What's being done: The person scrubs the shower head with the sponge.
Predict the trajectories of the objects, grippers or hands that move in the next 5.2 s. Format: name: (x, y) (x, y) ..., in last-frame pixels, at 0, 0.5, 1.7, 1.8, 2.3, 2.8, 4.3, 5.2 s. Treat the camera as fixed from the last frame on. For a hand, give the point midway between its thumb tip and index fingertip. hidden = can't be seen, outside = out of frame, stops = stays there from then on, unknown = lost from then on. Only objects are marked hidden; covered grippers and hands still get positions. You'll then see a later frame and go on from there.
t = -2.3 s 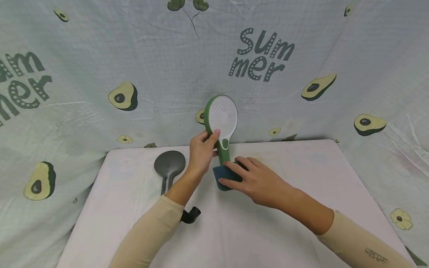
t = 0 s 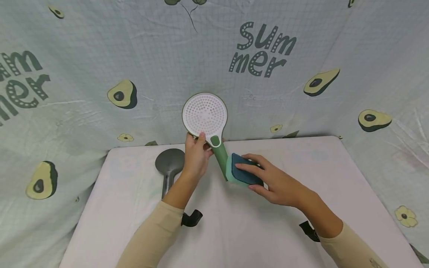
green shower head: (212, 135) (211, 131) (213, 132) (214, 132) (218, 136) (212, 138) (217, 143) (222, 126)
blue and mint sponge: (245, 170) (246, 176) (246, 179) (243, 181) (227, 189) (257, 165) (258, 160) (235, 143)
left hand: (200, 128) (198, 125) (199, 126) (201, 126) (202, 127) (196, 122) (211, 135) (217, 138)
right hand: (239, 177) (240, 185) (242, 186) (239, 188) (225, 198) (251, 173) (251, 168) (232, 152)

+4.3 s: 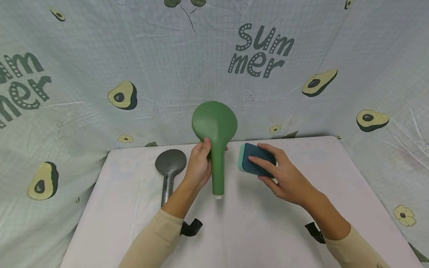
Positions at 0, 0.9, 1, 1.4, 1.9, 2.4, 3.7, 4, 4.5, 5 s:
green shower head: (217, 143) (222, 126) (223, 135) (222, 142) (223, 136) (218, 140) (208, 138) (214, 140) (216, 140) (212, 141)
blue and mint sponge: (257, 160) (235, 143) (234, 154) (236, 187) (237, 155) (232, 189) (236, 186) (235, 167) (234, 154) (244, 183)
left hand: (211, 136) (216, 138) (215, 138) (217, 138) (220, 141) (212, 136) (198, 130) (203, 132) (208, 135) (201, 133)
right hand: (251, 168) (232, 152) (230, 164) (235, 191) (233, 163) (231, 196) (235, 185) (232, 172) (230, 161) (240, 190)

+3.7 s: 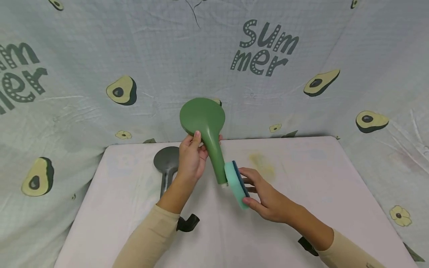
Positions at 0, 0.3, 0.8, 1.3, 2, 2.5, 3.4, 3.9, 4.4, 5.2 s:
green shower head: (210, 136) (216, 138) (220, 138) (215, 139) (209, 138) (214, 141) (214, 145) (217, 160) (226, 165) (232, 166)
blue and mint sponge: (237, 185) (237, 165) (236, 153) (246, 181) (241, 176) (231, 185) (259, 168) (273, 164) (277, 167) (279, 168)
left hand: (200, 128) (205, 130) (209, 133) (203, 131) (196, 132) (201, 130) (204, 140) (208, 154) (216, 159) (222, 161)
right hand: (237, 183) (234, 170) (232, 159) (242, 189) (238, 184) (229, 194) (254, 175) (268, 170) (273, 172) (274, 172)

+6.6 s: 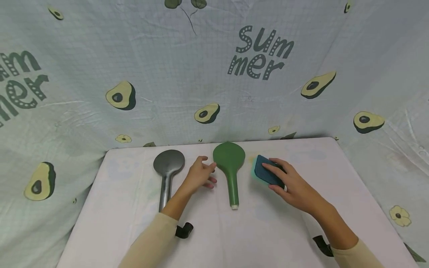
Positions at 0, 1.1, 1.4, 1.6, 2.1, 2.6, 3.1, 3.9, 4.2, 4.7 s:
grey shower head: (167, 175) (167, 175) (167, 176) (167, 176) (169, 174) (174, 168) (189, 158) (224, 150) (229, 154) (229, 157)
blue and mint sponge: (269, 172) (245, 170) (247, 172) (248, 173) (252, 173) (252, 171) (246, 163) (232, 145) (244, 124) (232, 140)
left hand: (209, 159) (162, 175) (164, 183) (164, 184) (169, 178) (175, 174) (191, 168) (225, 161) (229, 167) (228, 167)
right hand: (264, 176) (240, 175) (241, 177) (242, 178) (246, 177) (246, 175) (240, 169) (229, 152) (239, 130) (227, 147)

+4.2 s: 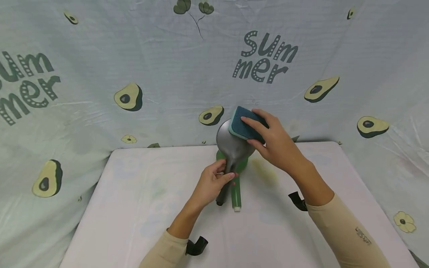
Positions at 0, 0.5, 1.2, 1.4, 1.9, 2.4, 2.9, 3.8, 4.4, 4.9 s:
grey shower head: (233, 155) (232, 158) (236, 157) (236, 157) (231, 140) (232, 155) (226, 152) (227, 153) (223, 159) (231, 161)
blue and mint sponge: (248, 126) (236, 141) (242, 121) (245, 120) (235, 158) (251, 126) (247, 138) (253, 120) (236, 146) (236, 141)
right hand: (243, 132) (231, 149) (236, 129) (238, 128) (231, 166) (245, 131) (241, 144) (251, 126) (232, 154) (232, 149)

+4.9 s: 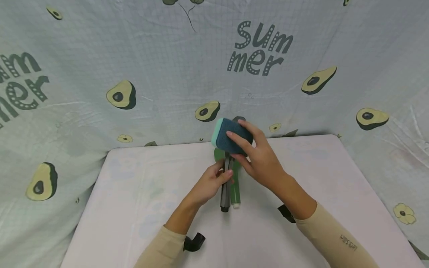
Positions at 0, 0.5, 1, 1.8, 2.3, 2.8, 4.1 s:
grey shower head: (228, 158) (237, 158) (229, 135) (231, 154) (229, 157) (228, 160) (216, 145)
blue and mint sponge: (232, 137) (246, 114) (226, 153) (232, 122) (228, 138) (227, 144) (233, 153)
left hand: (230, 163) (233, 165) (229, 165) (230, 165) (228, 166) (227, 166) (222, 159)
right hand: (228, 145) (238, 122) (221, 159) (226, 129) (222, 145) (224, 150) (228, 162)

